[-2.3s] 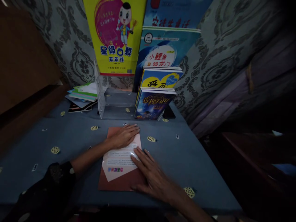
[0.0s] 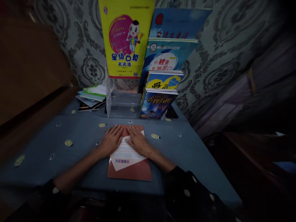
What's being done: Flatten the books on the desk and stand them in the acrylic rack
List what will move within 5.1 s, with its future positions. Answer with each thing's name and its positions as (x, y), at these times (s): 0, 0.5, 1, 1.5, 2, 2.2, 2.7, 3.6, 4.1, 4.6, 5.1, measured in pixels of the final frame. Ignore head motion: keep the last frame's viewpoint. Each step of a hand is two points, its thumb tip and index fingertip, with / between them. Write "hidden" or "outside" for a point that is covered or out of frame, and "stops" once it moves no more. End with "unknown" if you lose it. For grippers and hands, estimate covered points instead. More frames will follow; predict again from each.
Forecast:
left hand: (121, 137)/(123, 128) (120, 134)/(121, 126) (123, 132)/(127, 127) (137, 130)/(143, 127) (137, 130)/(142, 126) (137, 130)/(142, 126) (139, 138)/(145, 135) (141, 180)/(151, 179) (124, 190)/(136, 182) (111, 183)/(121, 178) (111, 183)/(120, 177)
right hand: (125, 140)/(126, 128) (134, 136)/(134, 127) (135, 136)/(137, 129) (136, 136)/(139, 133) (145, 156)/(138, 150) (147, 177)/(140, 169) (149, 182)/(142, 176) (151, 170)/(142, 160) (144, 180)/(141, 161) (133, 177)/(125, 167) (115, 144)/(110, 137)

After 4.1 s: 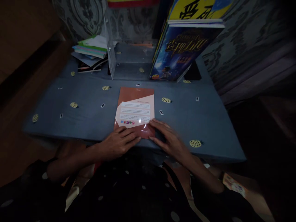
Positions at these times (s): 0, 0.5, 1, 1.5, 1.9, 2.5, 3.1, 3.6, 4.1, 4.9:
reddish-brown picture puzzle book: (135, 112) (135, 112) (135, 112) (135, 112) (136, 120) (138, 149) (152, 101) (148, 91) (141, 72) outside
left hand: (130, 143)/(141, 138) (117, 138)/(127, 134) (118, 138)/(126, 134) (122, 137)/(128, 130) (123, 150)/(132, 121) (113, 158)/(124, 148) (135, 102)/(132, 90) (134, 94)/(136, 85) (125, 79)/(125, 74) outside
right hand: (150, 137)/(148, 122) (139, 134)/(131, 126) (120, 107)/(115, 100) (142, 97)/(141, 88) (148, 113)/(146, 100) (160, 166)/(154, 143) (183, 107)/(171, 109) (168, 85)/(162, 90) (158, 69)/(153, 73) outside

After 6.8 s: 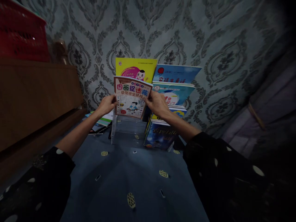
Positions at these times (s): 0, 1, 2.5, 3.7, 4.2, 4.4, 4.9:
reddish-brown picture puzzle book: (131, 99) (132, 100) (131, 103) (132, 105) stops
thin white booklet: (108, 116) (108, 116) (108, 116) (108, 114) (106, 113) (105, 114) (87, 174)
left hand: (117, 103)/(117, 102) (117, 100)/(118, 100) (118, 102)/(116, 99) (112, 124)/(110, 116) (111, 119)/(109, 116) (102, 121)/(101, 119) (102, 176)/(98, 183)
right hand: (145, 99)/(142, 97) (149, 82)/(146, 83) (148, 90)/(140, 82) (157, 154)/(151, 150) (165, 169)/(160, 164) (164, 172)/(158, 167) (139, 185)/(132, 179)

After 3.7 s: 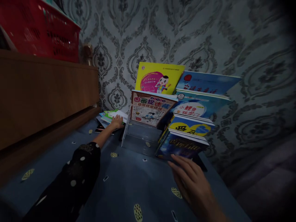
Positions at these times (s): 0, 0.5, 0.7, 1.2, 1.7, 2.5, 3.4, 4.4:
thin white booklet: (120, 115) (119, 114) (118, 116) (96, 173) (124, 200) (124, 185) (123, 190) (123, 190)
left hand: (123, 126)/(122, 118) (123, 121)/(121, 118) (115, 121)/(114, 120) (110, 178)/(105, 184) (135, 209)/(142, 196) (119, 173)/(124, 166) (115, 174)/(115, 163) (110, 174)/(116, 165)
right hand: (175, 169)/(168, 163) (181, 189)/(175, 181) (179, 192)/(172, 184) (149, 199)/(142, 190) (149, 207)/(141, 196) (120, 194)/(116, 180) (132, 192)/(136, 173) (131, 190)/(133, 173)

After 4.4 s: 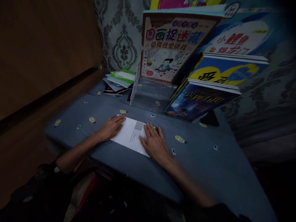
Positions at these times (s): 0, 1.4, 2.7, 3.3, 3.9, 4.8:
thin white booklet: (132, 135) (132, 135) (130, 135) (132, 134) (142, 137) (140, 134)
left hand: (121, 125)/(126, 119) (126, 126)/(131, 121) (125, 128)/(125, 120) (125, 128)/(119, 120) (131, 130)/(130, 124) (151, 126)/(155, 119)
right hand: (140, 136)/(142, 125) (155, 137)/(148, 129) (145, 155)/(140, 149) (147, 157)/(143, 156) (154, 144)/(152, 138) (146, 150)/(145, 140)

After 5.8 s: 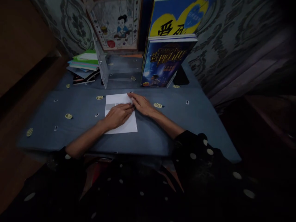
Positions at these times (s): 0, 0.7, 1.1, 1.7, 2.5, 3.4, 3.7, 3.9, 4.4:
thin white booklet: (120, 113) (120, 113) (120, 113) (120, 113) (110, 131) (128, 103) (127, 112) (125, 115) (129, 118)
left hand: (132, 113)/(136, 110) (132, 138)/(139, 134) (114, 110)/(117, 104) (110, 104)/(111, 98) (115, 114)/(120, 107) (82, 90)/(96, 96) (107, 107)/(110, 104) (125, 120)/(131, 112) (130, 102)/(138, 97)
right hand: (132, 98)/(126, 94) (127, 114)/(124, 104) (128, 122)/(127, 109) (116, 109)/(117, 97) (120, 161)/(114, 139) (139, 113)/(135, 115) (135, 123)/(137, 120) (135, 126)/(137, 125) (140, 125)/(138, 124)

